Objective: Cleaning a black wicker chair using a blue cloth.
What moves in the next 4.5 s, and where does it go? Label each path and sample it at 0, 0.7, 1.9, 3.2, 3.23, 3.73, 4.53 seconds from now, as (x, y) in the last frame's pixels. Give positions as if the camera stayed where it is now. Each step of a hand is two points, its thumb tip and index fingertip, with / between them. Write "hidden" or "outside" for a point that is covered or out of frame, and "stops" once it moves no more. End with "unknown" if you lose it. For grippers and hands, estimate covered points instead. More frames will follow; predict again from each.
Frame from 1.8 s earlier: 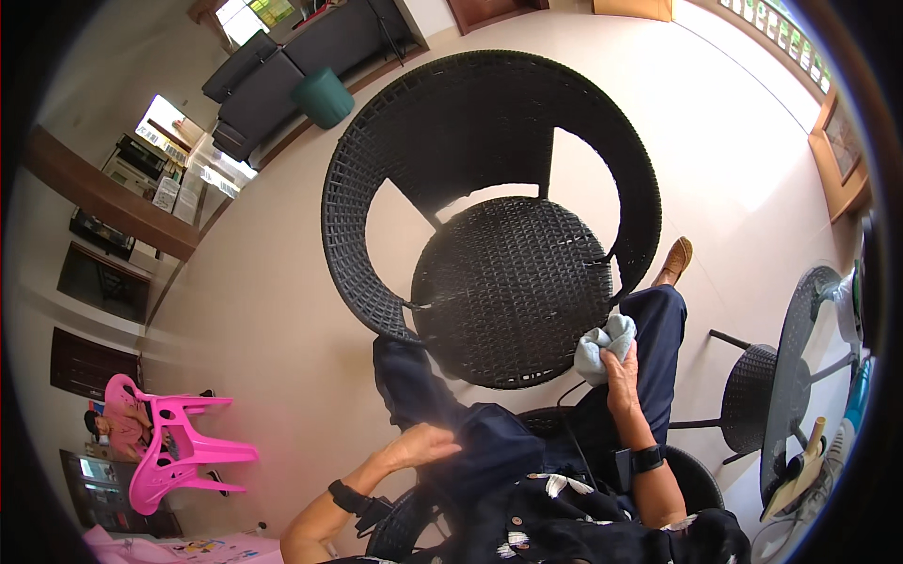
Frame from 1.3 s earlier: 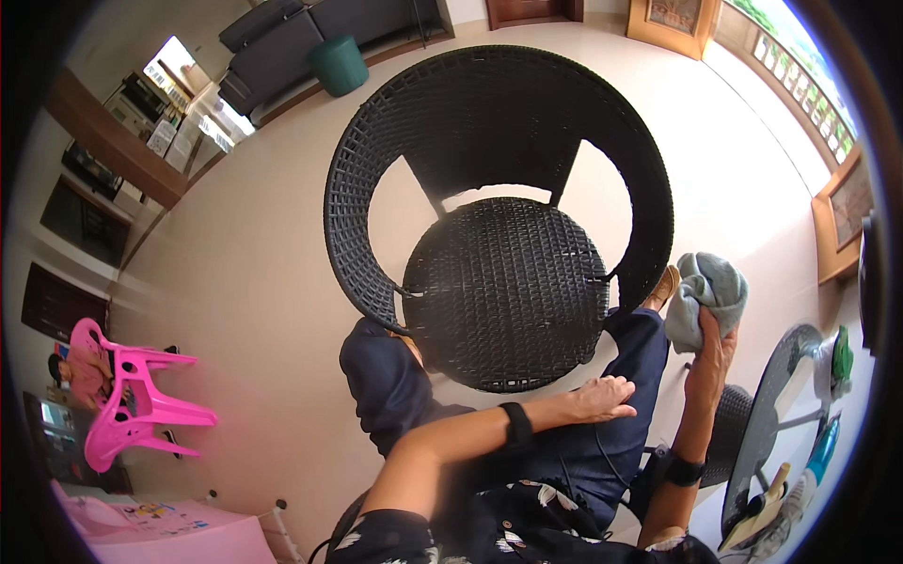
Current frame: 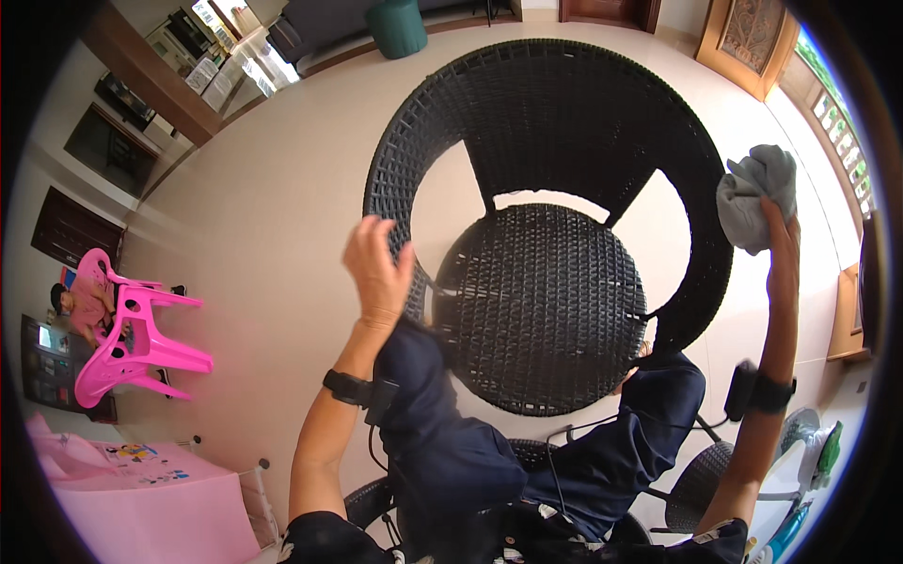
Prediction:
light blue cloth: (755, 195) (623, 83) (415, 279) (402, 158) (393, 175) (435, 309) (397, 191)
left hand: (412, 246)/(393, 227) (401, 249)/(379, 243) (331, 274)/(337, 264) (375, 229)/(387, 218) (370, 233)/(383, 221) (367, 235)/(386, 240) (383, 242)/(380, 245)
right hand: (763, 197)/(765, 183) (603, 81)/(606, 47) (409, 327)/(393, 322) (403, 175)/(398, 146) (396, 198)/(384, 172) (449, 340)/(432, 322) (413, 229)/(385, 199)

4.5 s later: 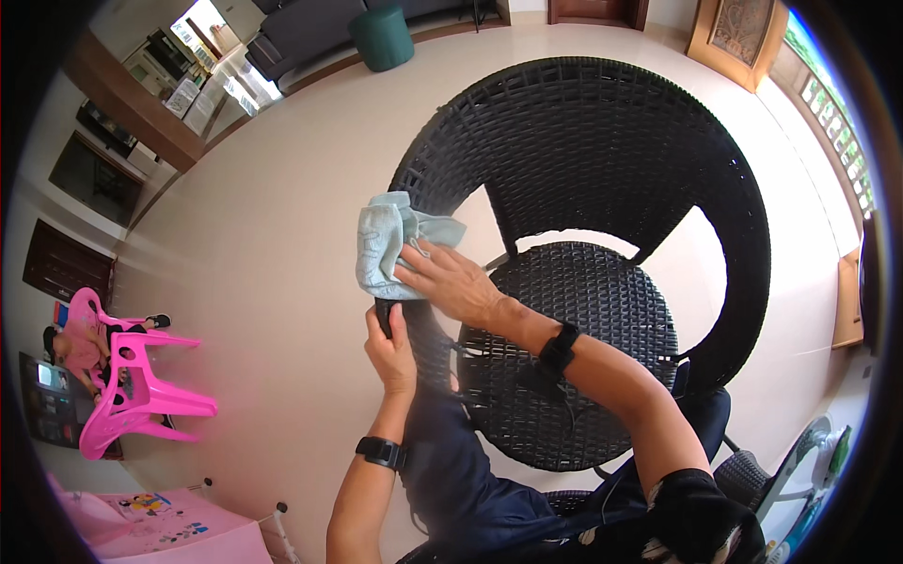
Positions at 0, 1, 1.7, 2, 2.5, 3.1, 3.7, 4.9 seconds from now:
light blue cloth: (399, 245) (710, 160) (666, 356) (663, 362) (676, 241) (677, 338) (621, 365) (608, 285)
left hand: (389, 307)/(384, 307) (390, 295)/(373, 298) (383, 291)/(369, 290) (387, 291)/(374, 292) (384, 292)/(373, 294) (387, 293)/(378, 293) (391, 292)/(386, 297) (392, 296)/(386, 301)
right hand: (421, 287)/(387, 258) (712, 207)/(715, 159) (666, 384)/(667, 362) (656, 396)/(658, 376) (680, 267)/(665, 252) (680, 348)/(679, 334) (628, 392)/(629, 364) (579, 309)/(596, 288)

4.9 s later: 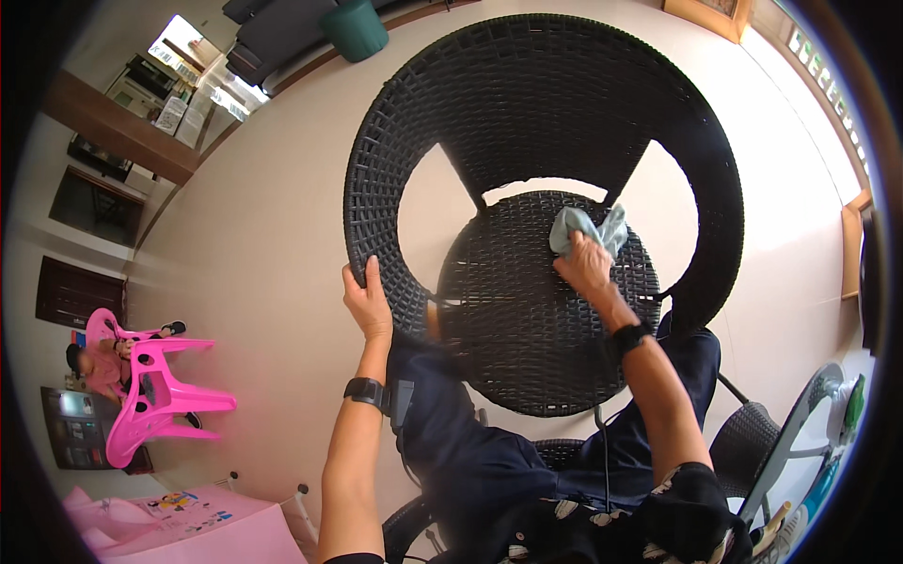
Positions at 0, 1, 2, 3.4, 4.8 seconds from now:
light blue cloth: (587, 231) (553, 301) (589, 64) (442, 132) (575, 205)
left hand: (373, 256)/(370, 262) (372, 252)/(367, 259) (377, 260)/(349, 246) stops
right hand: (561, 257)/(576, 236) (556, 324)/(576, 276) (602, 81)/(615, 37) (473, 146)/(441, 132) (550, 198)/(564, 197)

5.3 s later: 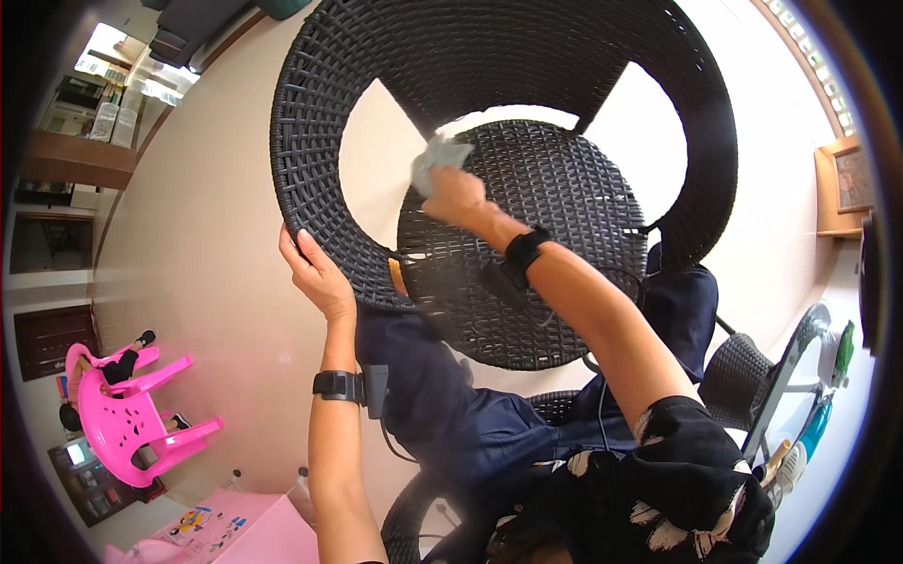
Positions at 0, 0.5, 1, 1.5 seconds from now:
light blue cloth: (439, 164) (432, 270) (591, 307) (532, 265)
right hand: (429, 202)/(437, 174) (459, 307)/(450, 286) (606, 335)/(601, 308) (529, 303)/(538, 264)

